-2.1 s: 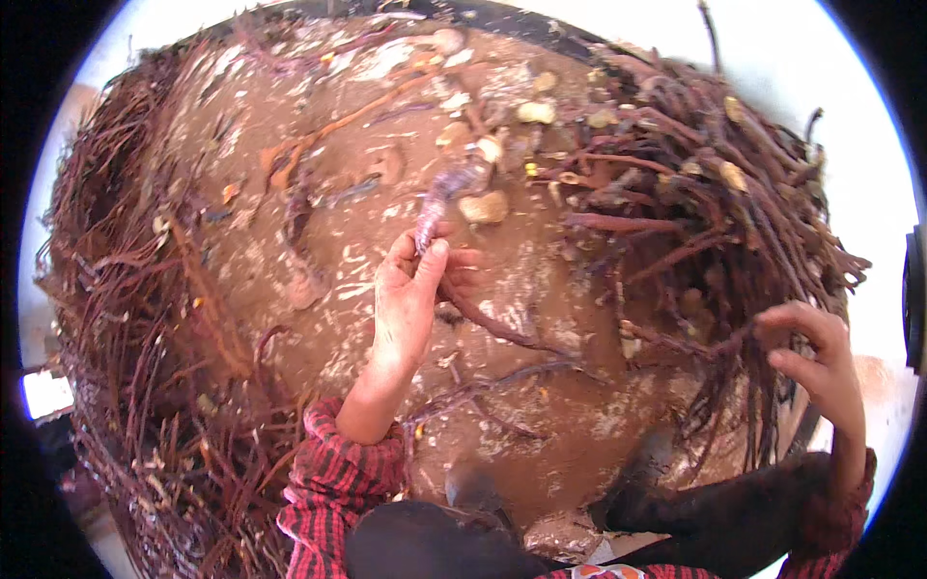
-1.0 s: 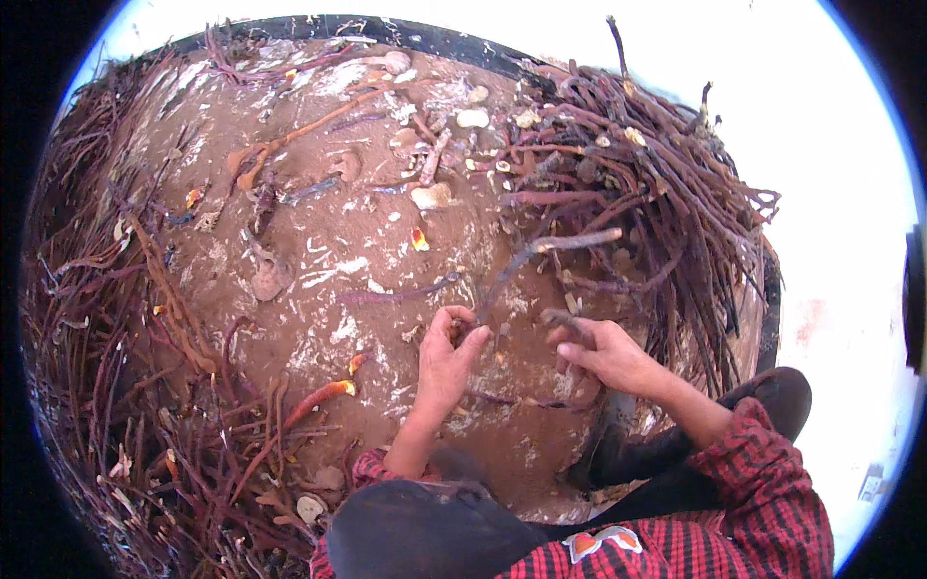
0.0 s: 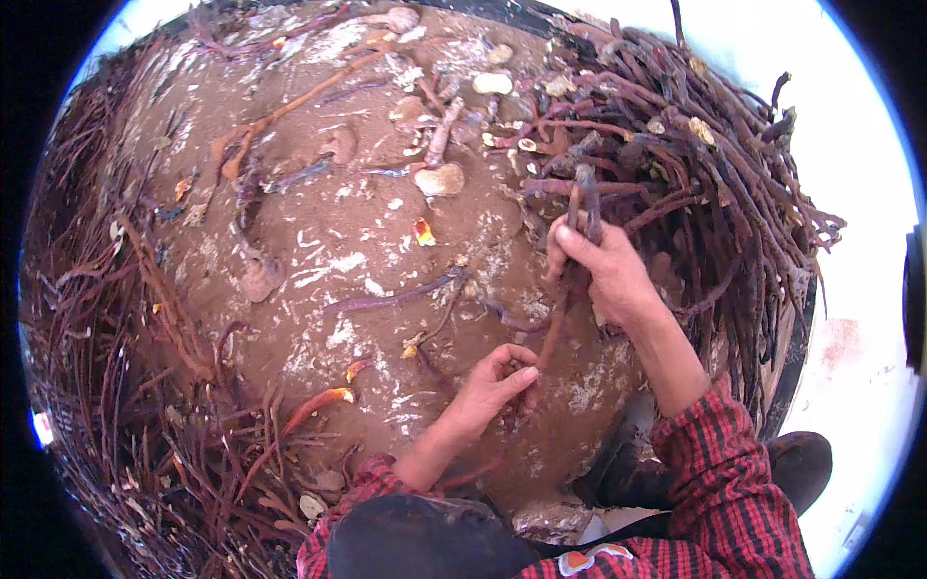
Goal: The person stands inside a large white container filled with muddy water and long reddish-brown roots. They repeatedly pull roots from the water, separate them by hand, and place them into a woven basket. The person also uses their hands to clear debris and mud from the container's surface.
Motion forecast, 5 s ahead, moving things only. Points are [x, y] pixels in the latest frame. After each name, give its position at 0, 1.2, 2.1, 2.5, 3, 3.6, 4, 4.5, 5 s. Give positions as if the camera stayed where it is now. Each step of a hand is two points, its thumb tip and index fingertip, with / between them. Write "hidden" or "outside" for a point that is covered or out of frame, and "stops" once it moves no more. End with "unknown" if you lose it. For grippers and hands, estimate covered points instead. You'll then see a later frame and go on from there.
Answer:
bundle of reddish-brown roots: [582, 253] [628, 330] [568, 354] [572, 350] [577, 335] [566, 354] [551, 362] [560, 361] [566, 358]
thin root with a pale hooked end: [446, 314] [446, 314] [446, 314] [449, 319] [539, 345] hidden hidden hidden hidden
slender purple root: [391, 298] [391, 298] [391, 298] [391, 298] [391, 298] [393, 298] [520, 413] [522, 431] [526, 428]
left hand: [534, 376]/[533, 362] [438, 368]/[436, 349] [542, 387]/[526, 375] [449, 328]/[439, 320] [529, 402]/[530, 399] [417, 294]/[408, 283] [531, 365]/[518, 354] [298, 298]/[267, 284] [301, 416]/[257, 392]
right hand: [559, 230]/[549, 237] [579, 305]/[588, 312] [533, 322]/[536, 318] [540, 322]/[541, 316] [572, 268]/[565, 277] [533, 317]/[536, 309] [521, 321]/[523, 310] [532, 330]/[536, 325] [542, 320]/[552, 317]

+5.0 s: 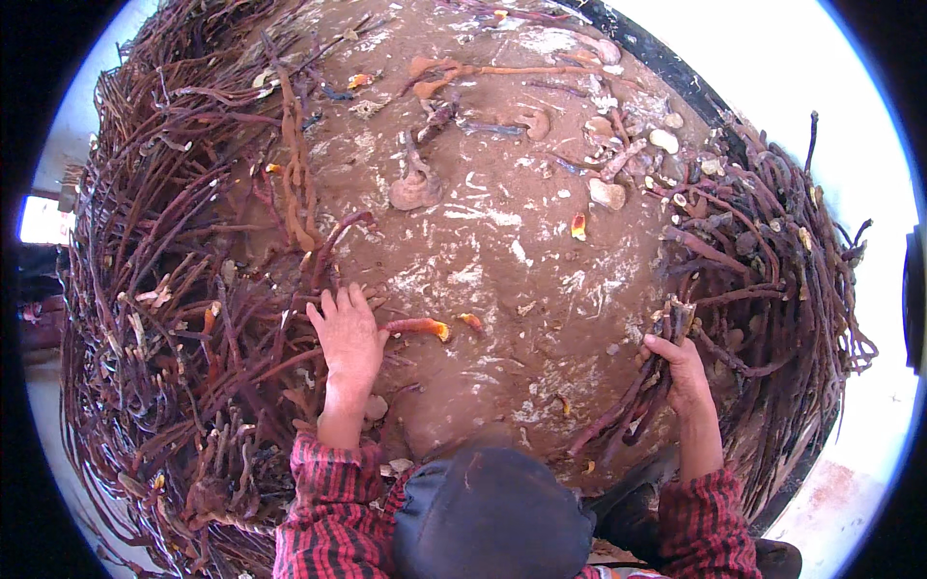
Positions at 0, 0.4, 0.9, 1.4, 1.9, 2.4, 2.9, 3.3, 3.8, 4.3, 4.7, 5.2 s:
bundle of reddish-brown roots: [652, 376] [651, 376] [638, 377] [671, 367] [673, 372] [683, 361] [687, 368] [677, 371] [678, 377] [677, 387] [659, 385] [624, 322]
slender purple root: [604, 420] [605, 423] [591, 425] [611, 409] [617, 405] hidden hidden hidden hidden hidden hidden hidden
long red root with an orange tip: [380, 330] [397, 303] [493, 340] [568, 327] [535, 324] [577, 347] [537, 350] [546, 324] [531, 322] [748, 389] stops
long dark purple root: hidden hidden hidden hidden [526, 297] [563, 352] [522, 362] [518, 351] [523, 363] stops
long branching reddish root: hidden hidden [365, 320] [421, 308] stops
left hand: [379, 331]/[352, 286] [394, 317]/[375, 297] [529, 326]/[523, 312] [606, 313]/[592, 288] [531, 305]/[525, 292] [611, 338]/[612, 326] [458, 358]/[447, 330] [443, 343]/[440, 336] [625, 398]/[628, 388] [525, 302]/[528, 279] [408, 264]/[386, 261] [592, 280]/[605, 244]
right hand: [648, 337]/[653, 339] [646, 340]/[647, 340] [633, 339]/[634, 338] [676, 330]/[676, 328] [677, 334]/[678, 327] [684, 330]/[688, 319] [684, 336]/[689, 327] [675, 335]/[678, 329] [674, 339]/[676, 332] [655, 361]/[661, 353] [625, 373]/[639, 347] [589, 316]/[596, 282]

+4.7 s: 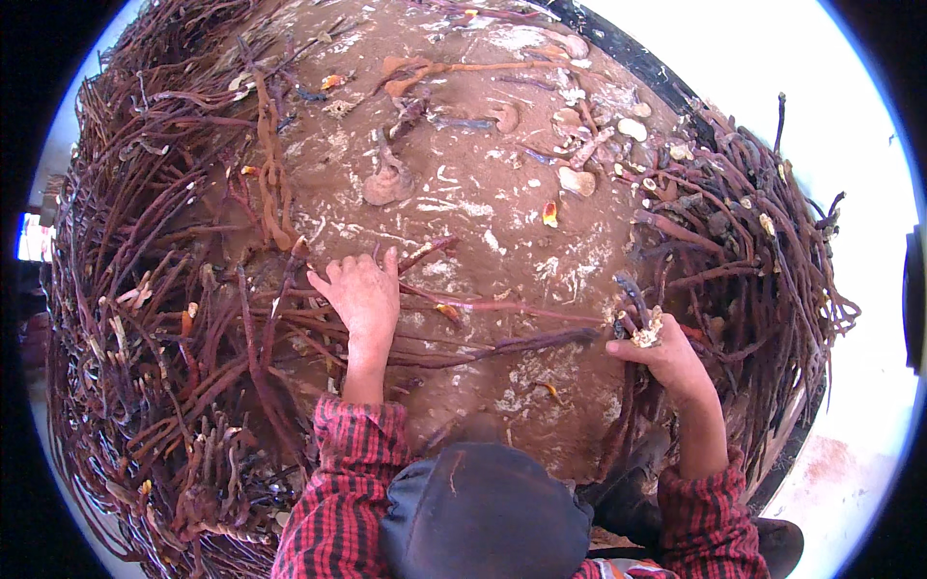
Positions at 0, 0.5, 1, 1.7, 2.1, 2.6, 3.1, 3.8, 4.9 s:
bundle of reddish-brown roots: [642, 362] [603, 295] [583, 293] [538, 291] [553, 278] [580, 261] [522, 275] [464, 227] [329, 182]
long red root with an orange tip: [514, 308] [514, 308] [514, 308] [514, 308] [514, 308] [514, 308] [514, 308] [629, 284] [598, 237]
left hand: [385, 257]/[362, 255] [568, 254]/[579, 220] [554, 270]/[560, 242] [497, 282]/[519, 263] [560, 337]/[512, 264] [602, 380]/[612, 309] [544, 295]/[515, 259] [484, 217]/[486, 229] [291, 148]/[308, 149]
right hand: [607, 352]/[619, 326] [567, 291]/[572, 258] [558, 294]/[555, 267] [525, 290]/[531, 254] [540, 264]/[553, 227] [539, 250]/[544, 202] [528, 305]/[540, 226] [640, 299]/[644, 310] [601, 268]/[603, 254]

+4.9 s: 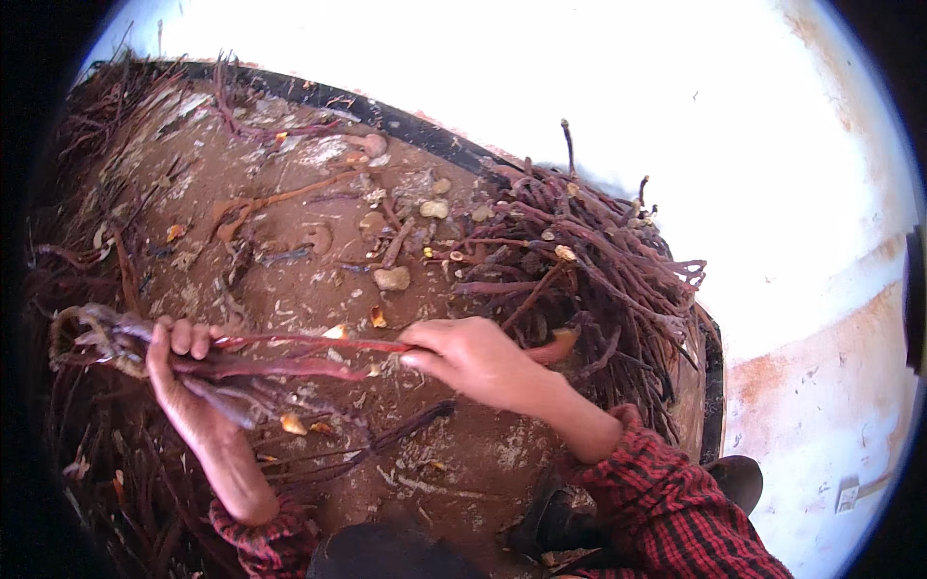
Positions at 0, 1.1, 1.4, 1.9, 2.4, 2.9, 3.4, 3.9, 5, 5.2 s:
bundle of reddish-brown roots: [188, 359] [348, 380] [416, 404] [493, 392] [495, 390] [442, 386] stops
long red root with an orange tip: [384, 346] [431, 417] hidden hidden hidden hidden hidden hidden hidden hidden
long dark purple root: [369, 449] [369, 449] [369, 449] [369, 449] [360, 450] [336, 397] [363, 421] [400, 401] [472, 376] [503, 384]
long root with a white-patched purple end: [276, 394] [276, 394] [276, 394] [276, 394] [276, 394] [276, 394] [276, 394] [276, 394] [280, 371] [281, 369]
left hand: [156, 332]/[168, 331] [419, 375]/[428, 386] [481, 402]/[479, 401] [389, 445]/[387, 430] [392, 454]/[389, 450] [405, 385]/[396, 374] [433, 421]/[421, 411] [434, 398]/[435, 376] [283, 386]/[273, 375] [283, 385]/[273, 370]
right hand: [408, 362]/[409, 348] [482, 310]/[470, 298] [413, 397]/[417, 360] [490, 375]/[493, 345] [478, 370]/[486, 337] [474, 373]/[476, 362] [510, 373]/[511, 356] [472, 422]/[477, 407] [500, 392]/[510, 383] [525, 409]/[535, 399]

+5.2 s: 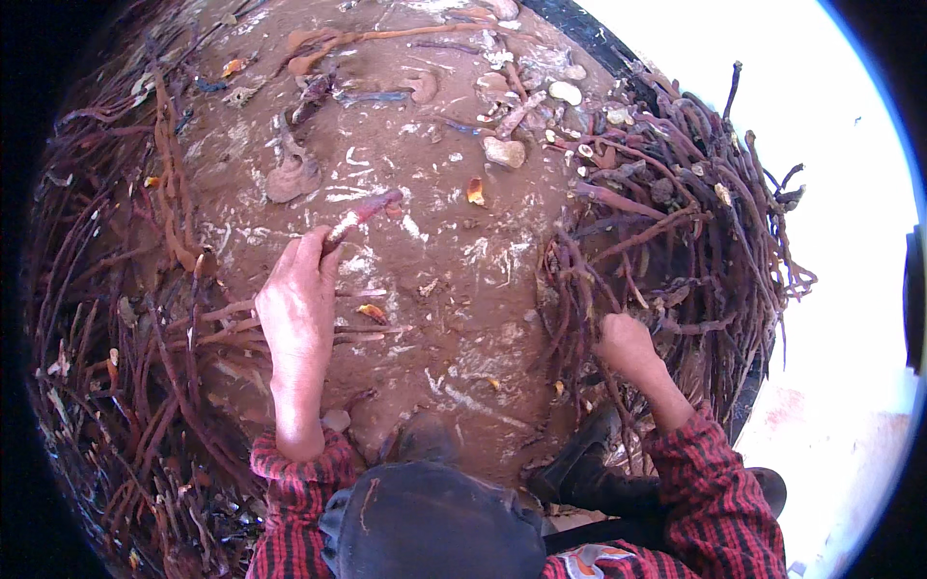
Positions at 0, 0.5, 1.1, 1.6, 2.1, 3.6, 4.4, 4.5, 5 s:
long root with a white-patched purple end: [336, 233] [485, 280] [526, 294] [591, 219] [649, 147] hidden hidden hidden hidden
long branching reddish root: [239, 326] [239, 326] [239, 326] [239, 326] [239, 326] [218, 307] [320, 201] [346, 180] [525, 168]
left hand: [333, 255]/[324, 234] [481, 295]/[476, 275] [480, 334]/[462, 312] [573, 276]/[573, 281] [469, 300]/[472, 280] [619, 419]/[577, 413] [230, 182]/[261, 170] [302, 160]/[331, 156] [400, 166]/[433, 159]
right hand: [597, 343]/[609, 336] [577, 320]/[589, 296] [617, 240]/[595, 245] [621, 225]/[558, 212] [644, 193]/[632, 207] [485, 290]/[460, 299] [627, 285]/[623, 215] [693, 253]/[689, 195] [760, 362]/[780, 308]

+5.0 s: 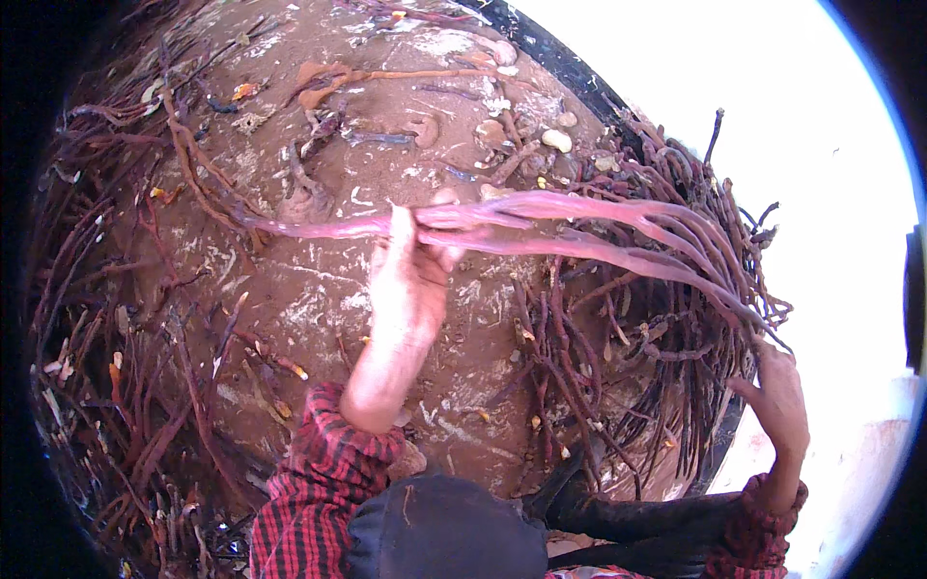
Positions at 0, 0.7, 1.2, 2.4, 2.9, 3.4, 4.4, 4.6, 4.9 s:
long branching reddish root: [521, 224] [637, 364] [595, 402] hidden hidden hidden hidden hidden hidden
flat pinkish stemmed mushroom: [374, 416] [374, 416] [374, 416] [451, 314] [420, 297] [453, 288] [445, 312] [428, 312] [409, 314]
tan mushroom cap: [498, 199] [498, 199] [498, 199] [498, 196] [499, 196] [479, 269] [458, 294] [436, 290] [415, 289]
small white mushroom cap: [556, 140] [556, 140] [556, 140] [556, 140] [556, 140] [557, 134] [478, 269] hidden hidden
left hand: [406, 213]/[435, 208] [540, 347]/[539, 336] [355, 338]/[337, 333] [431, 281]/[434, 282] [406, 256]/[430, 248] [456, 247]/[466, 243] [462, 258]/[460, 249] [437, 252]/[447, 254] [409, 249]/[429, 253]
right hand: [735, 388]/[753, 338] [649, 406]/[662, 389] [610, 415]/[623, 399] [497, 220]/[503, 186] [503, 221]/[504, 191] [537, 164]/[549, 147] [476, 302]/[478, 273] [513, 214]/[517, 200] [532, 193]/[540, 174]

